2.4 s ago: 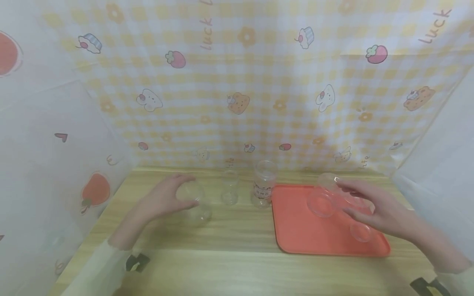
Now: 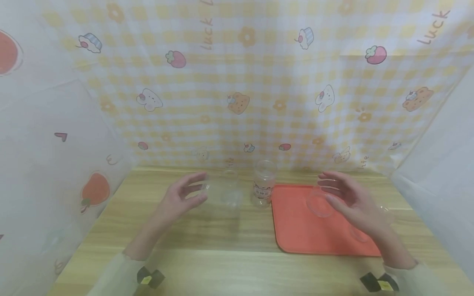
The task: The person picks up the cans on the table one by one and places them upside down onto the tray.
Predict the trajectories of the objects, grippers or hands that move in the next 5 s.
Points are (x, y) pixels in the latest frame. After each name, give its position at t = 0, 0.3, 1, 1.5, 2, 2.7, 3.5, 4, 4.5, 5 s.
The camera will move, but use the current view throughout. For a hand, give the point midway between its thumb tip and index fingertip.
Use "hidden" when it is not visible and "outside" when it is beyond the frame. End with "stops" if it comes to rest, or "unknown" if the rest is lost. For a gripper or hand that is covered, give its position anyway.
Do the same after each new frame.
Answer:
wide clear plastic can: (221, 194) (223, 193) (228, 189) (234, 187) (238, 186) (245, 186) (254, 187) (258, 187) stops
left hand: (202, 187) (203, 186) (207, 178) (211, 176) (215, 176) (222, 176) (233, 177) (237, 178) (237, 179) (237, 185)
right hand: (324, 188) (323, 186) (315, 183) (309, 181) (306, 181) (295, 183) (280, 187) (275, 190) stops

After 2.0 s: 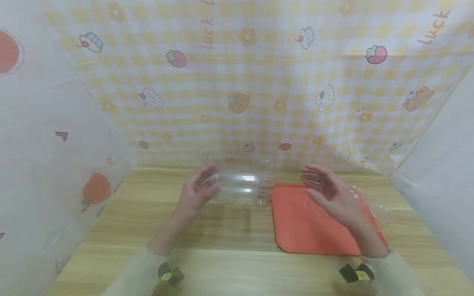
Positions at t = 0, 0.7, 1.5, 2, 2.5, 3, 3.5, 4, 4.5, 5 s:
wide clear plastic can: (238, 186) (245, 186) (254, 186) (258, 187) (258, 188) (259, 187) (263, 188) (269, 188) (274, 189) (279, 192)
left hand: (215, 175) (222, 175) (233, 177) (237, 177) (237, 179) (237, 184) (235, 189) (233, 186) (232, 181) (235, 176)
right hand: (305, 181) (295, 183) (280, 187) (275, 189) (274, 189) (275, 189) (279, 187) (284, 188) (289, 189) (293, 190)

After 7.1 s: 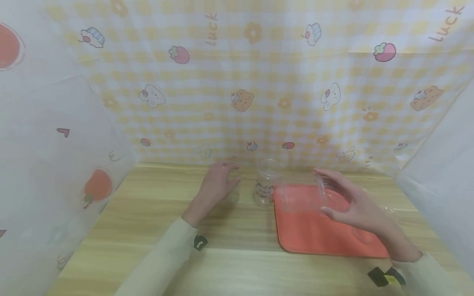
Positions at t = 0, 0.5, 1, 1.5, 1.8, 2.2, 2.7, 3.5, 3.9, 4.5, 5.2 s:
wide clear plastic can: (304, 194) (310, 197) (317, 201) (322, 204) (326, 206) (331, 209) (337, 213) (340, 224) (338, 226) (336, 228) (335, 229)
right hand: (318, 193) (326, 194) (333, 198) (336, 200) (338, 204) (341, 205) (342, 209) (340, 219) (337, 220) (336, 224) (335, 225)

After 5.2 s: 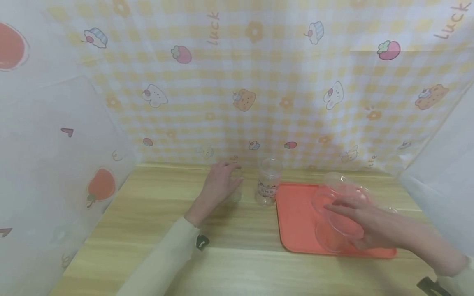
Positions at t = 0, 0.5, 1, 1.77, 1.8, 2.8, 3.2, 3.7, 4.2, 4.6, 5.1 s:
slim clear plastic can: (235, 187) (235, 187) (235, 187) (229, 189) (229, 189) (226, 194) (230, 197) (233, 195) (237, 193) (238, 192) (241, 189)
left hand: (239, 175) (239, 174) (239, 174) (232, 174) (232, 175) (222, 177) (222, 179) (222, 180) (222, 179) (220, 177) (220, 175)
right hand: (338, 225) (336, 221) (338, 218) (345, 215) (345, 214) (341, 204) (334, 198) (327, 194) (323, 191) (318, 189) (310, 188)

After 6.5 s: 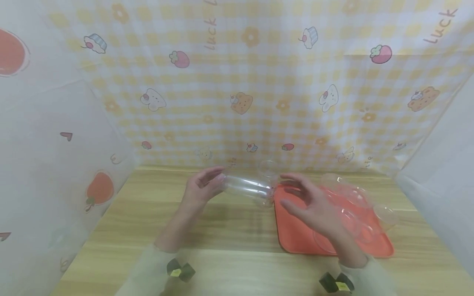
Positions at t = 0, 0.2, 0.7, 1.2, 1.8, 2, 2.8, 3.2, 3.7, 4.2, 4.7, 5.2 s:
slim clear plastic can: (247, 187) (249, 186) (256, 187) (262, 186) (263, 187) (263, 187) (263, 186) (269, 184) (278, 183) (291, 182) (300, 183) (308, 183)
left hand: (220, 175) (223, 175) (230, 177) (235, 178) (235, 177) (234, 177) (227, 176) stops
right hand: (279, 191) (278, 190) (277, 191) (271, 191) (270, 191) (270, 191) (272, 191) (278, 188) (286, 186) (297, 183) (308, 185) (319, 184)

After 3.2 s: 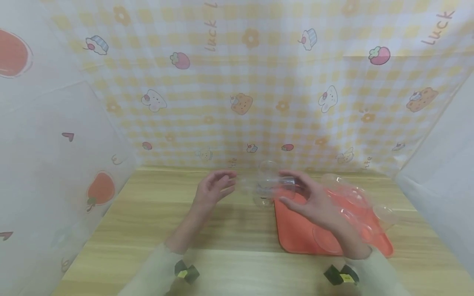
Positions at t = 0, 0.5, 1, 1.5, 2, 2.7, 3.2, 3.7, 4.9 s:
slim clear plastic can: (269, 184) (278, 183) (291, 182) (300, 183) (307, 183) (310, 190) (308, 198) (304, 199) (300, 198)
left hand: (227, 176) (225, 176) (223, 177) (222, 178) (225, 179) (236, 181) (252, 180) (269, 169) (278, 169)
right hand: (278, 188) (286, 186) (296, 183) (308, 185) (319, 184) (312, 186) (309, 196) (304, 194) (299, 191)

